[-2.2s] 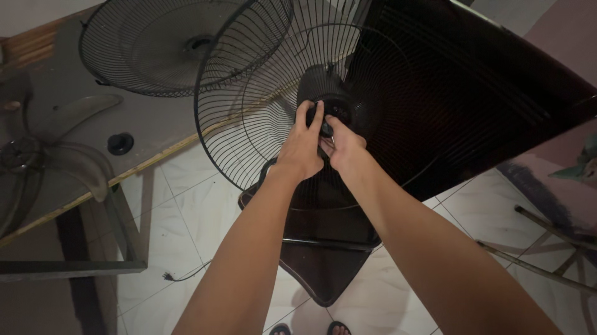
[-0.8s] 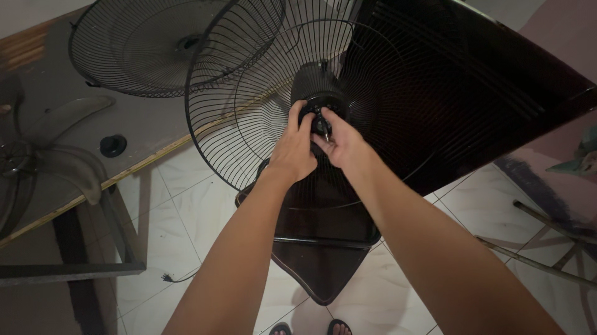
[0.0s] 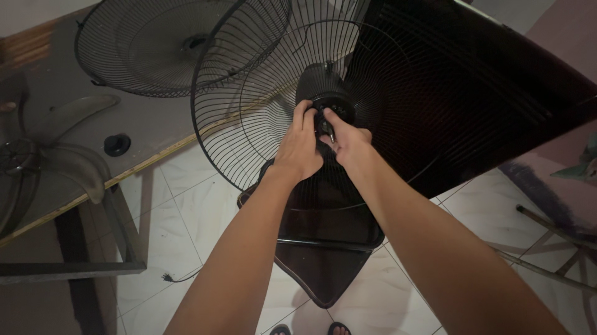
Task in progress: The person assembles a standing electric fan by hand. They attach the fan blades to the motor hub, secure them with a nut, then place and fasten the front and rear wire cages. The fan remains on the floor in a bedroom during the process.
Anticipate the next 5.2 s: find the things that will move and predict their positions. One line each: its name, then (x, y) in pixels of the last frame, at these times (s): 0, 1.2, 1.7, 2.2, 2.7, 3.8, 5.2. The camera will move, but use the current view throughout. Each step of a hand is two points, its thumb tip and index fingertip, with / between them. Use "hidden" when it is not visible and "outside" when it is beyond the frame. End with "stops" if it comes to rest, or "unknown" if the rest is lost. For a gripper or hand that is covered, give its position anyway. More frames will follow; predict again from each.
left hand: (310, 154)/(312, 110) (315, 150)/(313, 124) (316, 152)/(312, 124) (314, 151)/(312, 118) (314, 153)/(315, 114) (312, 146)/(310, 117) (307, 151)/(316, 115)
right hand: (326, 111)/(331, 123) (342, 112)/(338, 122) (326, 117)/(336, 123) (336, 121)/(341, 123) (324, 113)/(338, 122) (336, 114)/(329, 124) (328, 109)/(332, 123)

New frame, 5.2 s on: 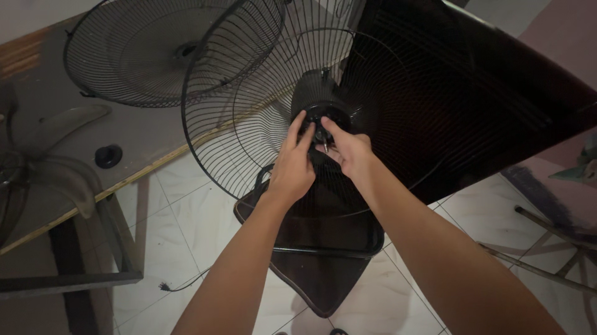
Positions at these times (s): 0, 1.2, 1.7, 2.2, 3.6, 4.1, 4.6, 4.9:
black rear wire fan cage: (315, 108) (321, 110) (329, 135) (332, 134) (338, 143) (349, 151) (347, 157) (349, 167)
black fan motor and stand: (318, 98) (318, 106) (318, 121) (315, 115) (319, 121) (326, 129) (327, 131) (326, 139)
left hand: (302, 161)/(311, 126) (211, 74)/(206, 61) (209, 115)/(208, 102) (216, 105)/(215, 93) (225, 108)/(226, 92) (227, 120)/(228, 107) (225, 135)/(225, 121) (232, 147)/(236, 129)
right hand: (323, 120)/(327, 132) (323, 133)/(328, 144) (325, 159)/(328, 165) (326, 146)/(329, 156) (324, 157)/(322, 166) (336, 170)/(332, 176) (335, 172)/(331, 185) (334, 176)/(329, 189)

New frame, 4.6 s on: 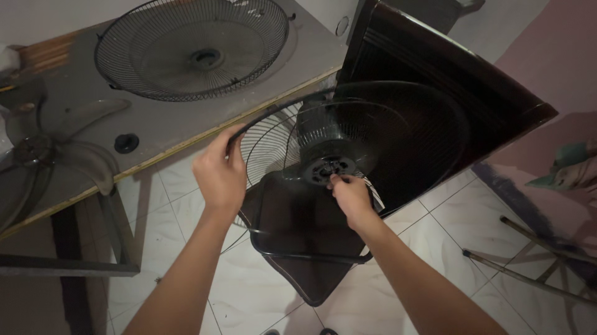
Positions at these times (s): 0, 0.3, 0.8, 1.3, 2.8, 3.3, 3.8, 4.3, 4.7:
black rear wire fan cage: (343, 156) (346, 165) (343, 155) (346, 153) (338, 158) (339, 157) (338, 155) (338, 152) (333, 151)
left hand: (238, 139)/(238, 127) (244, 149)/(248, 133) (232, 141)/(232, 129) (240, 128)/(239, 119) (306, 185)/(292, 170) (335, 159)/(331, 168) (333, 155)/(336, 167) (328, 152)/(340, 160) (323, 150)/(335, 164)

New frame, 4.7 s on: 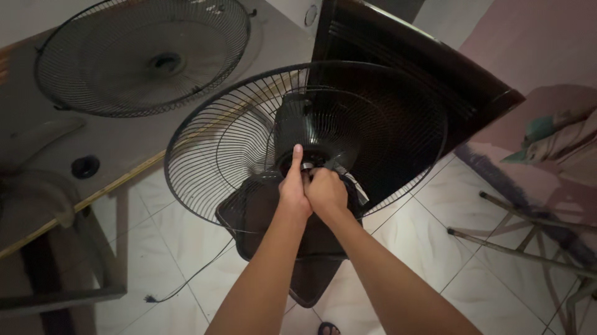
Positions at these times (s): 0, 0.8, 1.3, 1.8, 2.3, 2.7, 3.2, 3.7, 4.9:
black rear wire fan cage: (307, 147) (314, 149) (314, 150) (312, 146) (317, 146) (319, 143) (313, 144) (314, 140) (311, 136)
black plastic cage lock nut: hidden hidden (331, 197) (318, 192) (313, 173) (318, 166) (315, 167) (314, 165) (317, 158)
left hand: (296, 147)/(311, 160) (300, 149)/(316, 159) (300, 150)/(316, 170) (298, 147)/(319, 172) (303, 146)/(319, 164) (303, 147)/(319, 163) (302, 147)/(319, 159) (302, 146)/(310, 164) (302, 144)/(313, 159)
right hand: (304, 173)/(310, 178) (305, 174)/(312, 181) (318, 205)/(339, 190) (305, 196)/(331, 175) (301, 177)/(323, 163) (301, 171)/(324, 170) (299, 168)/(326, 165) (318, 156)/(309, 167) (303, 165)/(320, 166)

